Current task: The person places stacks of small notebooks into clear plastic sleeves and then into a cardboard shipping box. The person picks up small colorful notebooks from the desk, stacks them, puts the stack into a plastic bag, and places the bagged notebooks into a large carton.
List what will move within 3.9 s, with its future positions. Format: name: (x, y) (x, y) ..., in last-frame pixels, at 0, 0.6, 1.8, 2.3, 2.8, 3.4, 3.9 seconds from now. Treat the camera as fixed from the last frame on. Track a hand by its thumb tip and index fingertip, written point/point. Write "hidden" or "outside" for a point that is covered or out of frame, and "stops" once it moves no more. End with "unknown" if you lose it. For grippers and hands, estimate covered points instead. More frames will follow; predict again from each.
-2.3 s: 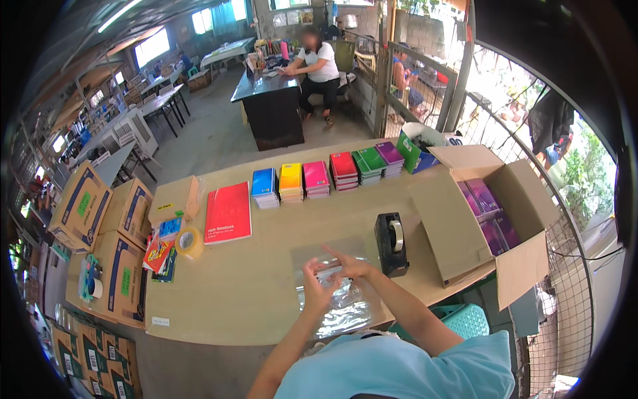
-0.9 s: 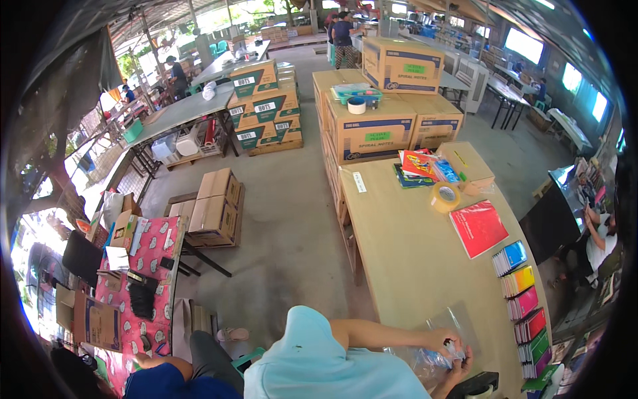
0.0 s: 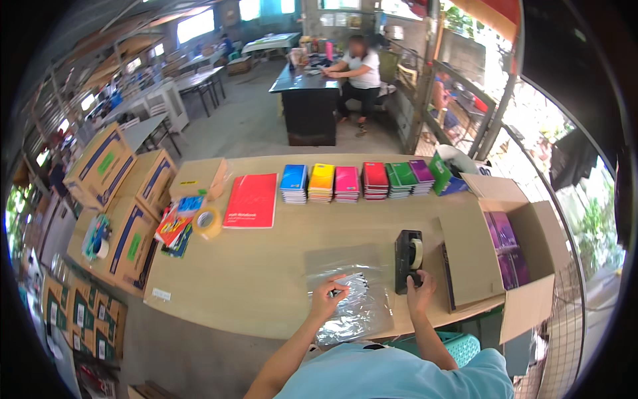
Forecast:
plastic-wrapped notebook bundle: (347, 287) (344, 289) (353, 290) (355, 293) (355, 295) (349, 292) (353, 300)
left hand: (348, 293)/(347, 289) (343, 293)/(342, 290) (360, 293)/(366, 261) (351, 310)/(339, 285) (332, 303)/(339, 282) (353, 307)/(333, 285) (347, 313)/(348, 303)
right hand: (408, 279)/(416, 274) (415, 288)/(415, 291) (344, 310)/(352, 320) (358, 312)/(364, 281) (385, 295)/(391, 278) (348, 307)/(363, 278) (370, 282)/(377, 277)

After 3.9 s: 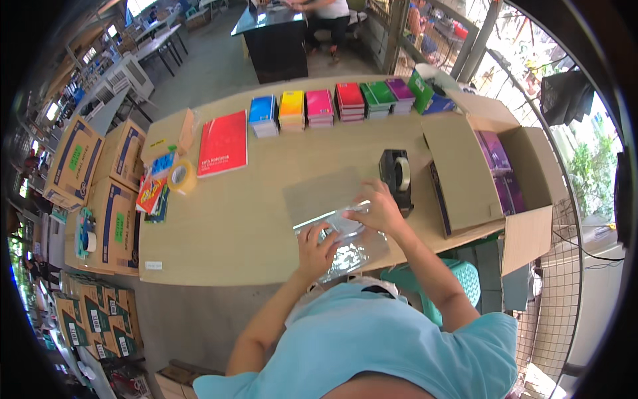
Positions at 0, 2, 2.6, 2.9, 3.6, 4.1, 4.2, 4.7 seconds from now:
left hand: (336, 244)/(335, 232) (327, 259)/(347, 238) (343, 236)/(338, 228) (344, 230)/(338, 228) (340, 224)/(327, 209) (337, 224)/(329, 204) (337, 222)/(334, 204) (342, 220)/(340, 209)
right hand: (356, 207)/(362, 200) (340, 228)/(334, 219) (339, 226)/(336, 189) (349, 196)/(354, 177) (339, 210)/(335, 201) (348, 232)/(343, 228) (349, 231)/(344, 227) (406, 193)/(406, 198)

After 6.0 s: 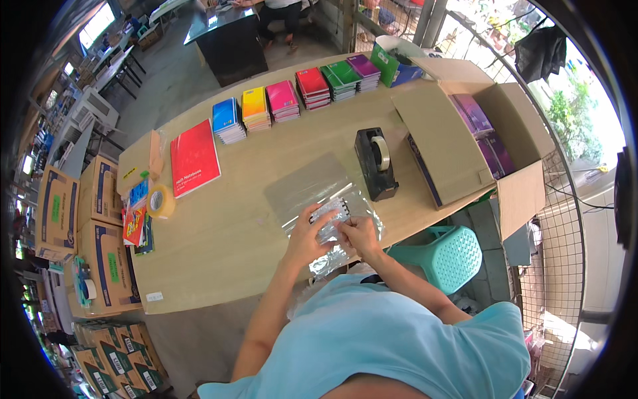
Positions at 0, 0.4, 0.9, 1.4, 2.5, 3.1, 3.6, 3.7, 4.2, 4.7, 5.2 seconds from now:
plastic-wrapped notebook bundle: (330, 217) (326, 212) (396, 192) (492, 117) hidden hidden hidden hidden hidden hidden hidden
small blue spiral notebook: (224, 114) (224, 114) (224, 114) (224, 114) (224, 114) (220, 111) (269, 174) (284, 172) (251, 171) (246, 164) (265, 144)
small yellow spiral notebook: (254, 102) (254, 102) (254, 102) (254, 102) (254, 102) (254, 102) (254, 102) (254, 102) (254, 102) (254, 107) (249, 152)
left hand: (330, 233)/(328, 203) (325, 228)/(324, 200) (383, 296)/(403, 245) (505, 290)/(525, 214) (205, 136)/(199, 135) (216, 128)/(202, 124) (259, 170)/(270, 168) (274, 168)/(284, 166) (244, 167)/(248, 167) (237, 161)/(241, 161) (242, 156)/(246, 149)
right hand: (335, 222)/(342, 233) (332, 222)/(342, 224) (414, 209)/(421, 169) (502, 135)/(504, 101) (320, 154)/(303, 148) (223, 109)/(230, 105) (333, 81)/(334, 77) (315, 93)/(317, 90) (245, 104)/(246, 99) (256, 105)/(243, 107) (272, 103)/(283, 94)

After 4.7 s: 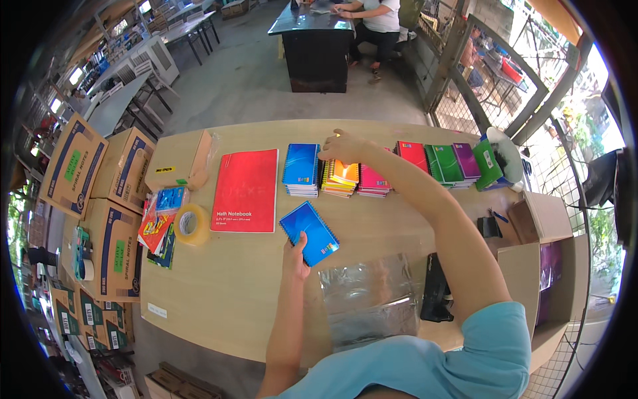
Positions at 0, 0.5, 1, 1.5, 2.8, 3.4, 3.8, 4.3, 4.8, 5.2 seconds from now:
small blue spiral notebook: (309, 233) (339, 220) (347, 216) (380, 236) hidden hidden hidden hidden hidden hidden
small yellow spiral notebook: (341, 170) (321, 232) (332, 226) (375, 249) (374, 210) (359, 210) (368, 216) (379, 224) (376, 220) (365, 238)
small pink spiral notebook: (373, 179) (373, 179) (381, 155) (354, 244) (387, 237) (387, 245) (387, 250) (388, 256) (391, 249) (384, 268)
small red spiral notebook: (413, 155) (413, 155) (413, 155) (413, 155) (365, 244) (362, 238) (394, 281) (359, 231) (360, 225) (346, 238)
small green spiral notebook: (446, 163) (446, 163) (446, 163) (446, 163) (446, 163) (397, 223) (379, 274) (369, 260) (373, 256) (370, 267)
small purple spiral notebook: (467, 161) (467, 161) (467, 161) (467, 161) (467, 161) (467, 161) (467, 161) (467, 161) (467, 161) (397, 243)
left hand: (302, 231)/(304, 225) (310, 228)/(315, 217) (323, 222)/(319, 209) (354, 245)/(359, 238) (370, 239)/(367, 227) (365, 231)/(360, 220) (368, 253)/(379, 246) (367, 254)/(368, 244) (370, 251)/(368, 238) (364, 264)/(361, 250)
right hand: (341, 163)/(326, 160) (363, 174)/(378, 166) (387, 164)/(395, 154) (390, 179)/(394, 168) (460, 175)/(467, 184) (414, 235)/(418, 227) (377, 252)/(374, 237) (473, 168)/(480, 174) (480, 157)/(482, 158) (413, 272)/(409, 250)

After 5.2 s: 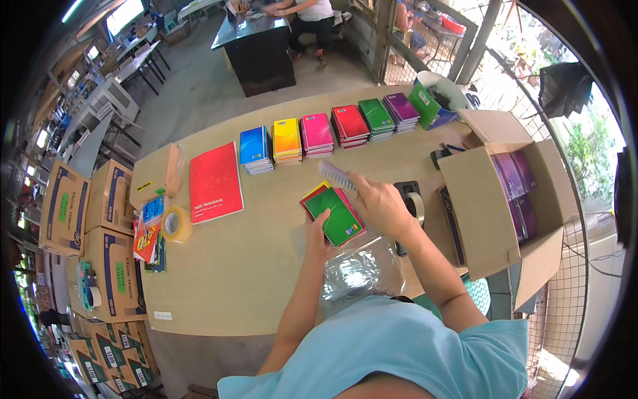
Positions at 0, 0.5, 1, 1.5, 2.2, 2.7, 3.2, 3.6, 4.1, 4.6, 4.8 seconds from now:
small blue spiral notebook: hidden (342, 233) (380, 266) (342, 264) (341, 270) (344, 258) (335, 253) stops
small yellow spiral notebook: (319, 189) (352, 233) (384, 236) hidden hidden hidden hidden hidden hidden hidden hidden
small pink spiral notebook: (344, 212) (334, 238) (387, 230) hidden hidden hidden hidden hidden hidden hidden hidden
small red spiral notebook: (309, 199) (326, 242) (387, 223) hidden hidden hidden hidden hidden hidden hidden hidden
small green spiral notebook: (334, 216) (322, 263) hidden hidden hidden hidden hidden hidden hidden hidden hidden
small purple spiral notebook: (338, 177) (354, 284) (389, 230) (339, 240) (337, 249) hidden hidden hidden hidden hidden hidden
clear plastic wrapping sheet: (359, 267) (359, 267) (344, 273) (343, 270) (343, 270) (343, 270) (343, 270) (343, 270) (341, 268) (341, 263) (334, 250)
left hand: (326, 212)/(322, 203) (348, 278)/(341, 256) (340, 287)/(325, 253) (341, 271)/(325, 237) (350, 275)/(328, 244) (317, 284)/(287, 249) (316, 286)/(289, 247) (314, 285)/(291, 248) (329, 298)/(328, 296) (330, 287)/(328, 278) (287, 265)/(287, 254)
right hand: (363, 200)/(352, 182) (399, 232)/(379, 227) (384, 270)/(387, 236) (344, 280)/(352, 222) (340, 277)/(345, 240) (332, 254)/(330, 230) (321, 258)/(322, 238) (322, 249)/(323, 228) (360, 288)/(362, 282) (367, 279)/(365, 276) (369, 251)/(368, 244)

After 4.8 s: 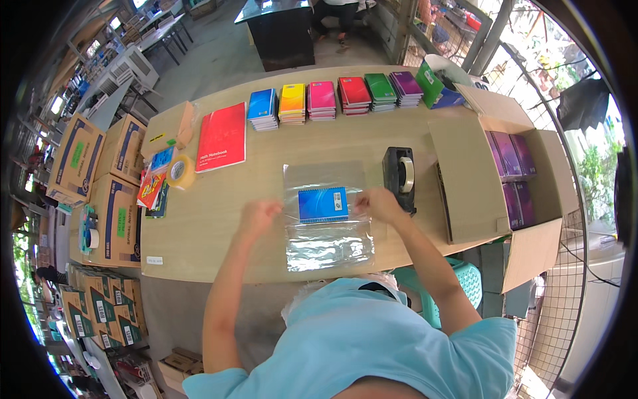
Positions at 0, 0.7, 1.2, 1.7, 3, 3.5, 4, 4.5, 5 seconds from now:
left hand: (277, 211)/(278, 201) (340, 236)/(334, 214) (341, 247)/(336, 221) (340, 243)/(334, 219) (342, 226)/(326, 204) (339, 235)/(323, 212) (291, 215)/(291, 199) (320, 229)/(319, 213) (318, 228)/(316, 213)
right hand: (358, 209)/(358, 203) (313, 183)/(330, 189) (329, 173)/(335, 175) (333, 171)/(332, 167) (325, 213)/(324, 212) (327, 224)/(323, 210) (332, 228)/(324, 210) (361, 218)/(363, 207) (411, 213)/(411, 215)

